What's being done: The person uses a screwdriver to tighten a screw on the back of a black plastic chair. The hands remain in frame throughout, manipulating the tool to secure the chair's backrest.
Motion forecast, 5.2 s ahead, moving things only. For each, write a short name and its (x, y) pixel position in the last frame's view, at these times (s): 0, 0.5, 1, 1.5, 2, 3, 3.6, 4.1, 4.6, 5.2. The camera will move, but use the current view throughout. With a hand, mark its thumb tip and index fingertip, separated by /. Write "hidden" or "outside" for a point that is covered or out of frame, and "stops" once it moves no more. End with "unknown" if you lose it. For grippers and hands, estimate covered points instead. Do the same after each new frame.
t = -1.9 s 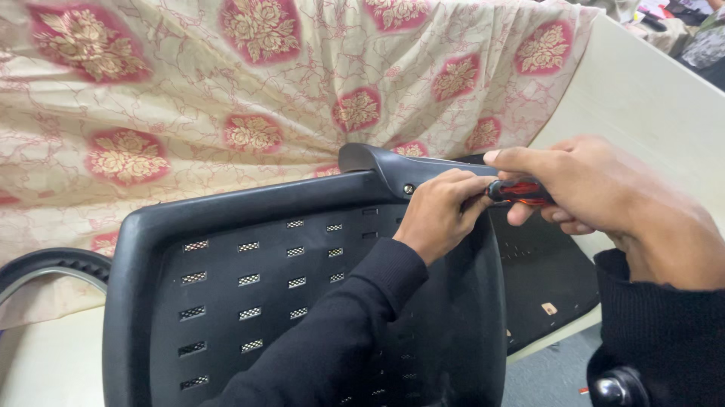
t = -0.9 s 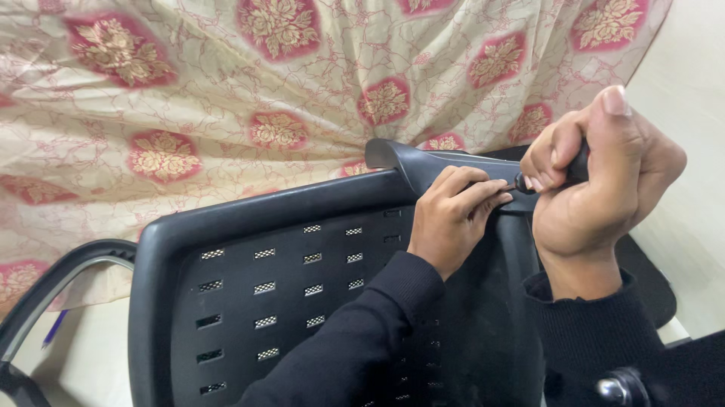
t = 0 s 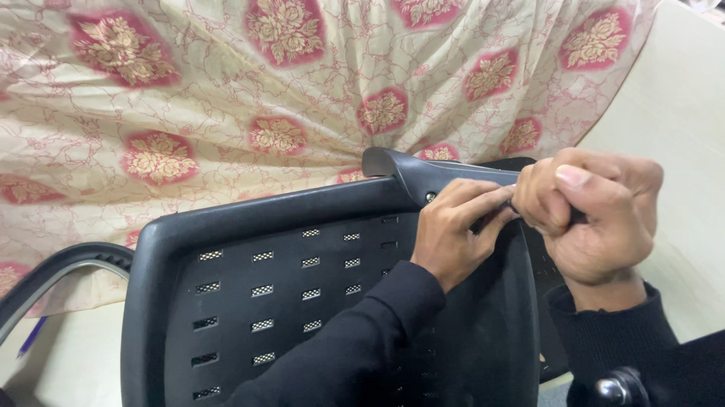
black and red screwdriver: (555, 203) (540, 200) (536, 205) (547, 192) (554, 195) (552, 191) (533, 187) (519, 185) (546, 195) (535, 189)
left hand: (510, 213)/(510, 193) (497, 211)/(500, 194) (498, 211)/(496, 198) (498, 206)/(498, 194) (504, 211)/(499, 201) (501, 209)/(495, 199) (496, 203)/(490, 196) (498, 205)/(493, 199) stops
right hand: (578, 169)/(558, 218) (609, 164)/(555, 195) (575, 165)/(538, 215) (598, 171)/(535, 189) (616, 154)/(554, 205) (609, 152)/(551, 207) (579, 161)/(534, 189) (570, 149)/(520, 181) (610, 180)/(553, 196) (592, 155)/(535, 186)

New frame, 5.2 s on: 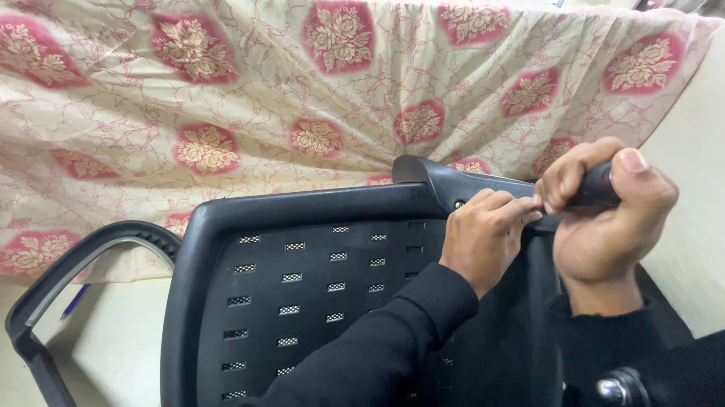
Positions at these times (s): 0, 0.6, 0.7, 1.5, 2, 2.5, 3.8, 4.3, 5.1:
black and red screwdriver: (580, 192) (586, 195) (593, 190) (596, 181) (584, 181) (574, 179) (567, 203) (555, 210) (587, 211)
right hand: (643, 161)/(579, 190) (652, 181)/(583, 204) (657, 173)/(590, 205) (665, 157)/(595, 184) (642, 139)/(572, 185) (630, 159)/(567, 182) (626, 177)/(567, 216) (609, 215)/(553, 224) (639, 186)/(590, 219)

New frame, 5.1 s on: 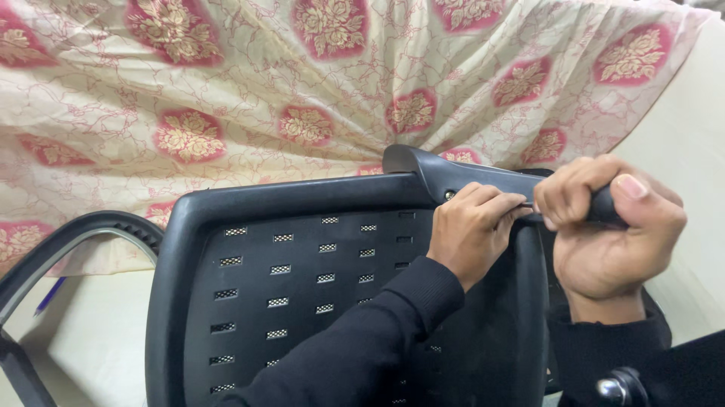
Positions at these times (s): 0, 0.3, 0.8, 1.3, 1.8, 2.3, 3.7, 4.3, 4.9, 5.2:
black and red screwdriver: (583, 206) (573, 213) (563, 211) (596, 199) (589, 202) (579, 199) (589, 195) (577, 200) (596, 192) (568, 196)
right hand: (639, 181)/(586, 213) (641, 226)/(575, 231) (620, 203)/(572, 223) (687, 205)/(607, 199) (656, 202)/(574, 207) (638, 178)/(569, 216) (684, 179)/(606, 218) (638, 199)/(565, 209) (665, 172)/(594, 192) (645, 211)/(591, 187)

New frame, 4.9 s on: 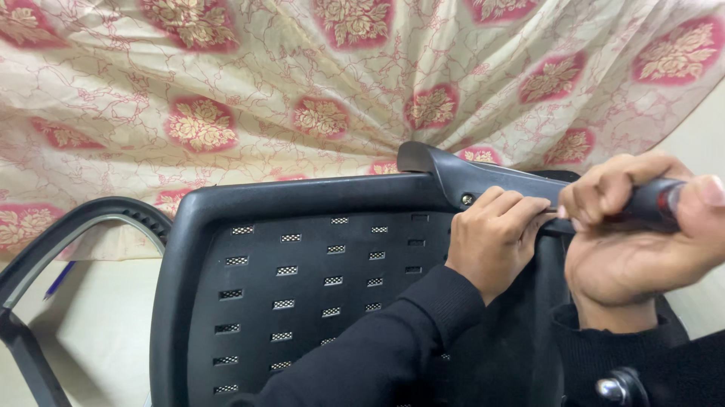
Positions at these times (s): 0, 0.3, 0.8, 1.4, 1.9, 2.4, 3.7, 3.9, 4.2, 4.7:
black and red screwdriver: (625, 207) (596, 211) (593, 209) (609, 196) (631, 193) (632, 202) (628, 191) (636, 188) (623, 207) (633, 183)
left hand: (548, 215)/(543, 207) (548, 215)/(544, 206) (541, 210)/(536, 208) (554, 212)/(556, 195) stops
right hand: (707, 190)/(623, 206) (685, 234)/(621, 202) (660, 214)/(583, 212) (679, 187)/(613, 206) (603, 153)/(608, 192) (614, 146)/(616, 185) (598, 162)/(613, 198) (600, 155)/(605, 187) (649, 146)/(626, 187) (607, 153)/(619, 194)

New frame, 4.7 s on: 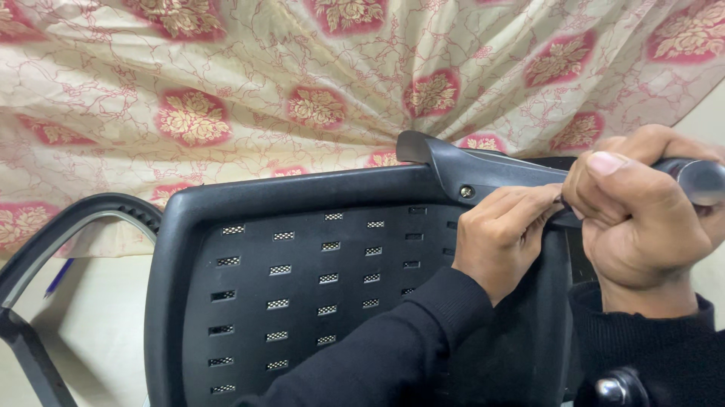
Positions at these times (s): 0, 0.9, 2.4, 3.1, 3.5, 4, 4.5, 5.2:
black and red screwdriver: (640, 189) (635, 205) (628, 241) (618, 240) (609, 237) (617, 229) (610, 224) (602, 205)
left hand: (554, 209)/(555, 195) (565, 230)/(558, 191) (547, 228)/(560, 210) (549, 222)/(559, 193) (547, 218)/(563, 196) (552, 217)/(552, 193) (536, 213)/(550, 196) (549, 211)/(547, 194)
right hand: (613, 156)/(624, 200) (620, 156)/(621, 192) (622, 225)/(600, 254) (648, 210)/(614, 258) (708, 211)/(629, 248) (659, 185)/(636, 238) (684, 215)/(613, 237) (676, 193)/(605, 211)

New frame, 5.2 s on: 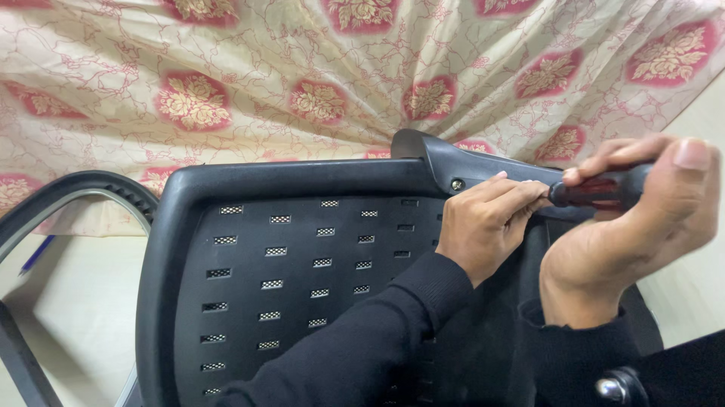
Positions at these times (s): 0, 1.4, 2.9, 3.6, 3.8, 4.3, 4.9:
black and red screwdriver: (597, 190) (578, 171) (578, 178) (554, 165) (534, 164) (509, 185) (577, 154)
left hand: (544, 201)/(543, 185) (532, 186)/(529, 175) (533, 185)/(528, 174) (523, 195)/(519, 177) (523, 193)/(511, 189) (502, 191)/(493, 196) (529, 197)/(515, 187)
right hand: (667, 177)/(599, 197) (648, 150)/(583, 169) (643, 152)/(558, 176) (598, 126)/(545, 141) (580, 131)/(515, 168) (512, 155)/(500, 205) (584, 145)/(536, 150)

